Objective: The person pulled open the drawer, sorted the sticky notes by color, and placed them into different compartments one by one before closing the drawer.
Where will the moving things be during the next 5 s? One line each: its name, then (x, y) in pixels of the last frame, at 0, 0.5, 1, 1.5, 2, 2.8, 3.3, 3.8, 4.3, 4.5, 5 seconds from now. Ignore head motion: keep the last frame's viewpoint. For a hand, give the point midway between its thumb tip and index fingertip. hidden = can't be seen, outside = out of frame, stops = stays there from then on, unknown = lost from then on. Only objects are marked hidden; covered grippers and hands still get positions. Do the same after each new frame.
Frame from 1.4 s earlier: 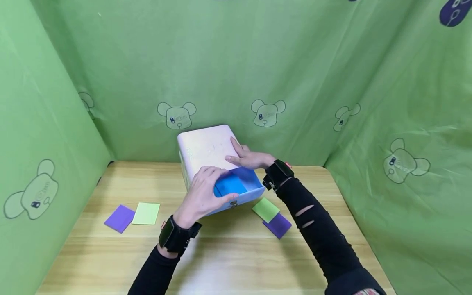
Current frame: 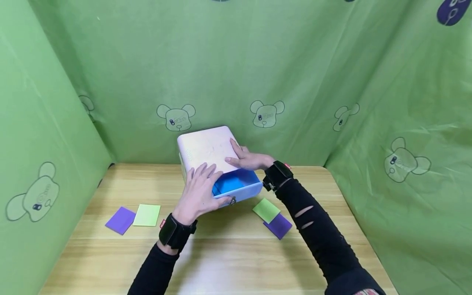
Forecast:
light blue drawer: (232, 191) (232, 189) (231, 188) (231, 188) (230, 185) (228, 182) (226, 181) (224, 179) stops
left hand: (238, 185) (238, 184) (238, 184) (238, 183) (237, 181) (236, 177) (234, 175) stops

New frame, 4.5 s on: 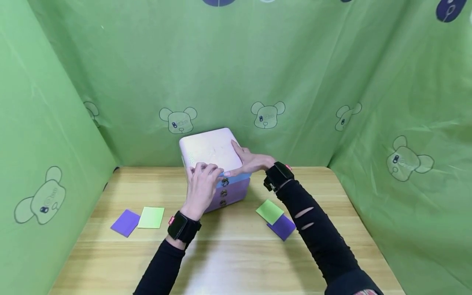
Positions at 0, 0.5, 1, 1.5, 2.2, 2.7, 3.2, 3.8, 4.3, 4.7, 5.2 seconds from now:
left hand: (235, 174) (235, 174) (241, 189) (241, 202) (239, 202) (236, 202) (235, 200) (237, 202) (240, 207) (241, 212) (244, 216)

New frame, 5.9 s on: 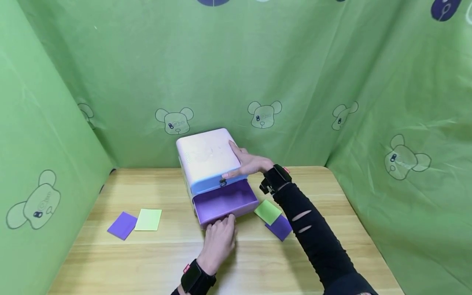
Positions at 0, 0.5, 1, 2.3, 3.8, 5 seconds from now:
left hand: (246, 224) (248, 228) (249, 229) (179, 196) (169, 212) (163, 211)

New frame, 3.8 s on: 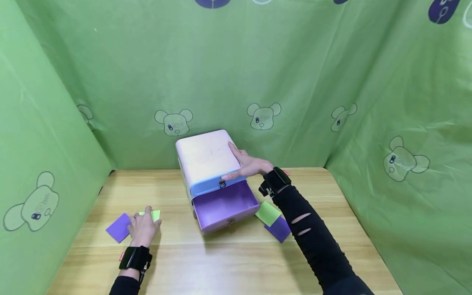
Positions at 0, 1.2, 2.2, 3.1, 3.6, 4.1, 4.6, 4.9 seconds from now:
green sticky note pad: (151, 218) (154, 224) (166, 222) (183, 212) (196, 205) (205, 204) (214, 205) (215, 203)
left hand: (168, 214) (163, 213) (170, 214) (184, 207) (197, 202) (207, 200) (218, 199) (220, 198)

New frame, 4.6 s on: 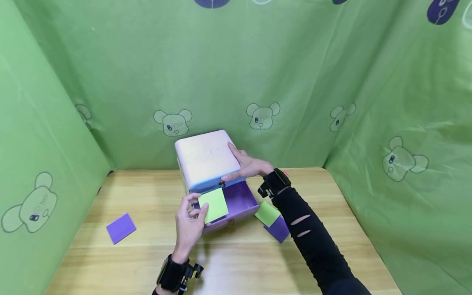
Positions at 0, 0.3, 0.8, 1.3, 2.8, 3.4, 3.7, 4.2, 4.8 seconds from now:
green sticky note pad: (213, 206) (215, 204) (220, 203) (223, 203) (228, 205) stops
left hand: (217, 199) (220, 198) (225, 198) (229, 198) (237, 201) (240, 204) stops

